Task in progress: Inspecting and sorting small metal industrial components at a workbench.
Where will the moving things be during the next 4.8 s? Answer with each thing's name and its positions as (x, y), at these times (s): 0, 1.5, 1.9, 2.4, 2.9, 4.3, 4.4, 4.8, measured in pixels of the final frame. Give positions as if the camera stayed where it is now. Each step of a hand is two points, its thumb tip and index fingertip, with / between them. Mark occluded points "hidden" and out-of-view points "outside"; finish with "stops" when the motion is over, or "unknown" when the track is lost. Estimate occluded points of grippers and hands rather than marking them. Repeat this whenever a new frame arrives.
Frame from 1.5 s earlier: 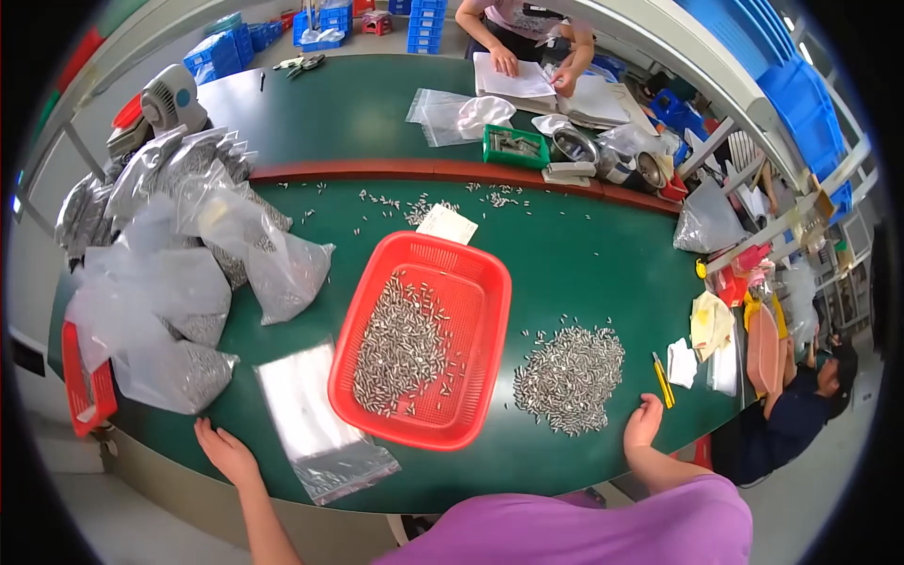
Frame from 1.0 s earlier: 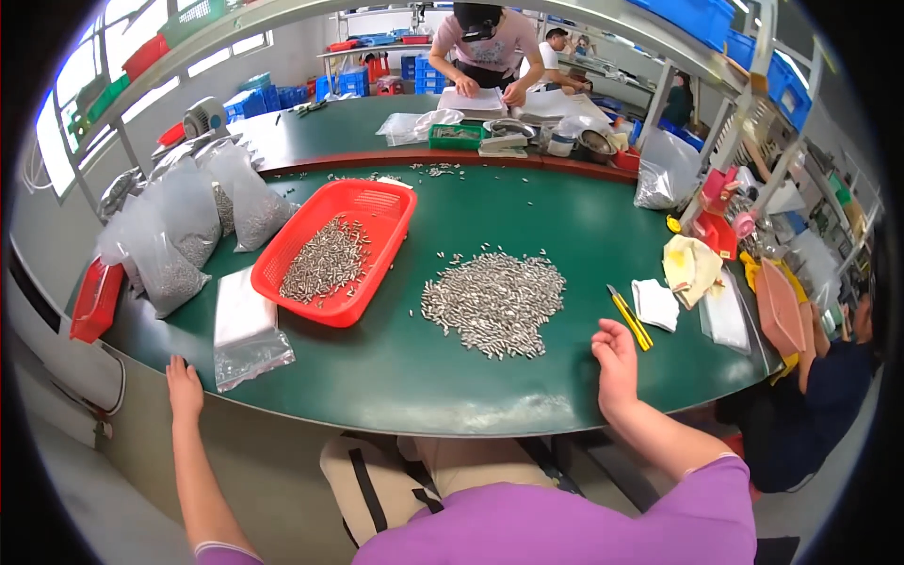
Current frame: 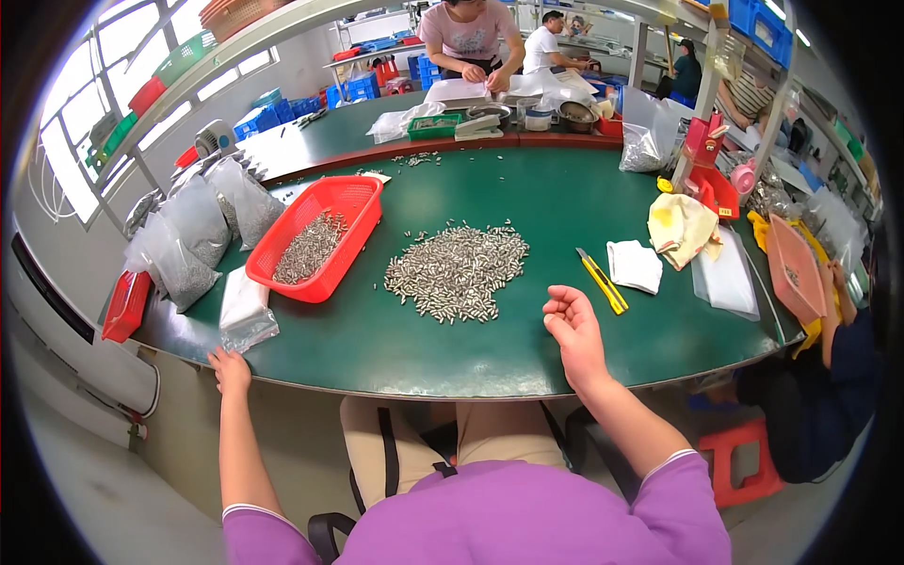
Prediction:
handful of small metal pins: hidden hidden hidden hidden hidden hidden (486, 283) (468, 302)
left hand: (231, 351)/(217, 347) (399, 263)/(404, 248) (399, 249)/(408, 235) (433, 281)/(439, 272) (404, 251)/(412, 244) (427, 269)/(444, 270) (437, 282)/(451, 282) (458, 317)/(466, 308)
right hand: (548, 316)/(551, 291) (499, 259)/(490, 245) (503, 251)/(500, 236) (500, 263)/(497, 248) (514, 265)/(514, 250) (512, 275)/(509, 270) (498, 285)/(494, 275) (477, 309)/(469, 290)

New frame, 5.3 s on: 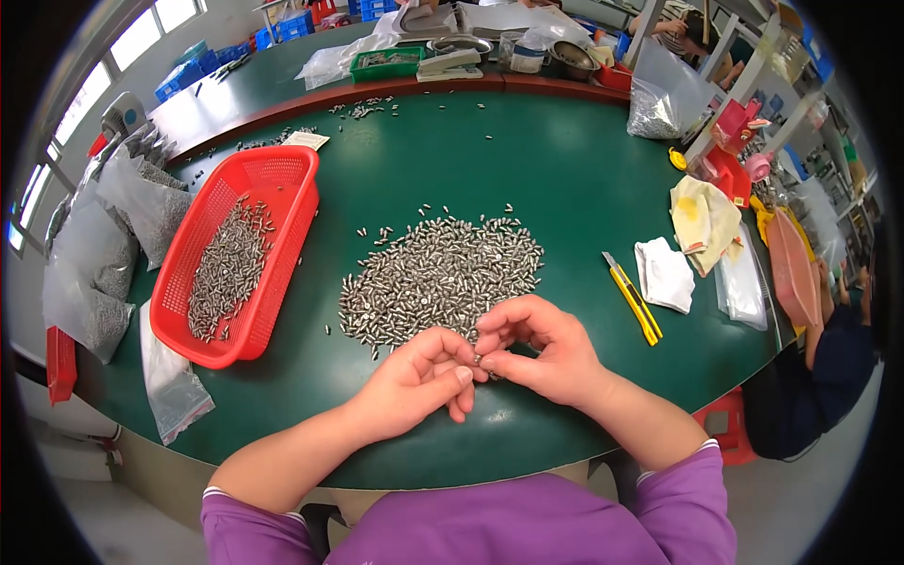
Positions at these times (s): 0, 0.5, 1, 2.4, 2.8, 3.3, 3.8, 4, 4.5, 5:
handful of small metal pins: (477, 360) (471, 358) (455, 352) hidden hidden (475, 360) (456, 353) (449, 358) (462, 365) (475, 371)
left hand: (466, 373)/(471, 362) (461, 361)/(476, 364) (448, 342)/(470, 361) (444, 341)/(457, 332) (443, 340)/(458, 339) (463, 365)/(469, 364) (451, 348)/(468, 363) (447, 343)/(473, 357) (448, 342)/(471, 351) (469, 369)/(472, 370)
right hand: (489, 360)/(485, 324) (485, 353)/(478, 316) (552, 292)/(548, 259) (541, 325)/(540, 313) (532, 335)/(531, 324) (487, 364)/(484, 345) (533, 315)/(531, 298) (532, 322)/(531, 310) (532, 322)/(526, 312) (483, 370)/(485, 350)

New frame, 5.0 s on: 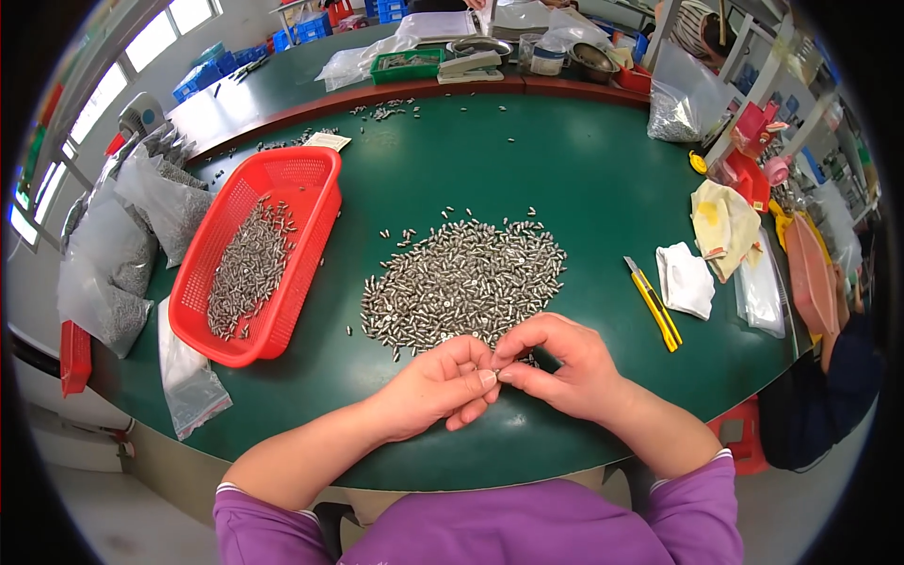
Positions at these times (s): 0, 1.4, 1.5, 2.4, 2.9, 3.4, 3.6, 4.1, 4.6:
handful of small metal pins: (496, 373) hidden hidden (475, 371) (471, 361) (478, 374) (477, 373) (494, 371) (477, 373)
left hand: (490, 371)/(493, 372) (488, 371)/(498, 366) (489, 372)/(498, 368) (475, 353)/(491, 370) (478, 365)/(488, 355) (495, 380)/(503, 372) (496, 381)/(502, 375) (490, 372)/(497, 371) (474, 361)/(496, 370)
right hand: (504, 372)/(506, 352) (526, 351)/(521, 338) (518, 359)/(515, 346) (555, 326)/(555, 317) (549, 341)/(549, 329) (531, 359)/(536, 350) (525, 371)/(528, 365) (511, 369)/(504, 360) (556, 350)/(552, 336)

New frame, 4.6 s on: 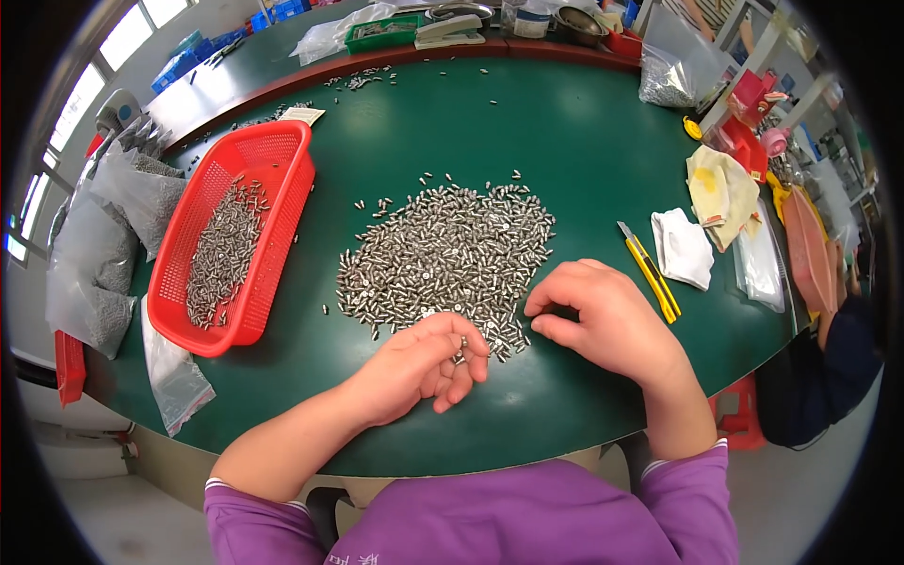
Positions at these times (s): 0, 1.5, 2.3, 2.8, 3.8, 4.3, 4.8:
left hand: (456, 339)/(481, 348) (475, 339)/(479, 347) (446, 316)/(477, 335) (472, 358)/(478, 351) (464, 334)/(481, 346) (479, 354)/(483, 349) (473, 341)/(482, 351)
right hand: (546, 325)/(542, 309) (496, 343)/(482, 327) (530, 315)/(526, 305) (493, 349)/(487, 330) (534, 320)/(533, 307) (500, 351)/(493, 341) (504, 327)/(487, 303)

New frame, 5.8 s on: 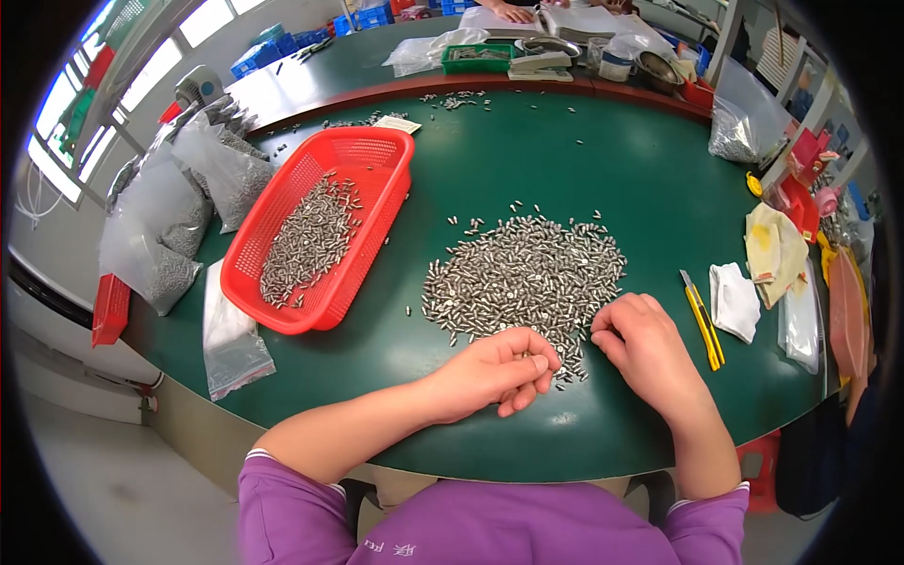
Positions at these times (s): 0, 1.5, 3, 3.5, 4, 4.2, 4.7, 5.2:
handful of small metal pins: hidden (522, 336) (534, 362) hidden hidden hidden (539, 351) (540, 366)
left hand: (545, 360)/(556, 364) (533, 312)/(541, 322) (550, 336)/(558, 352) (563, 307)/(565, 316) (562, 329)/(561, 335) (533, 330)/(539, 336) (558, 359)/(565, 360) (563, 368)/(565, 373)
right hand: (602, 338)/(606, 328) (604, 299)/(601, 279) (618, 322)/(621, 316) (624, 291)/(626, 281) (635, 296)/(634, 292) (607, 306)/(600, 301) (590, 353)/(585, 328) (576, 373)/(569, 351)

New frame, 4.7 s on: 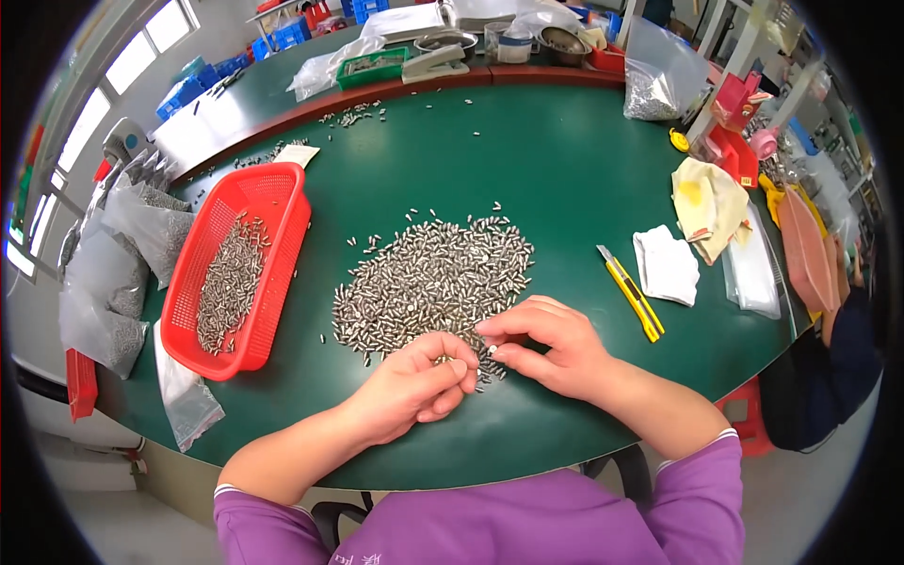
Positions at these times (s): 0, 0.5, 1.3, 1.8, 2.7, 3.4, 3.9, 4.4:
handful of small metal pins: (444, 360) (450, 374) (451, 372) (451, 371) (457, 380) (446, 366) (452, 371) (458, 377)
right hand: (499, 352)/(485, 330) (489, 375)/(469, 357) (508, 341)/(509, 329) (487, 379)/(482, 362) (510, 347)/(507, 336) (495, 359)/(491, 347) (487, 371)/(477, 354) (518, 329)/(514, 317)

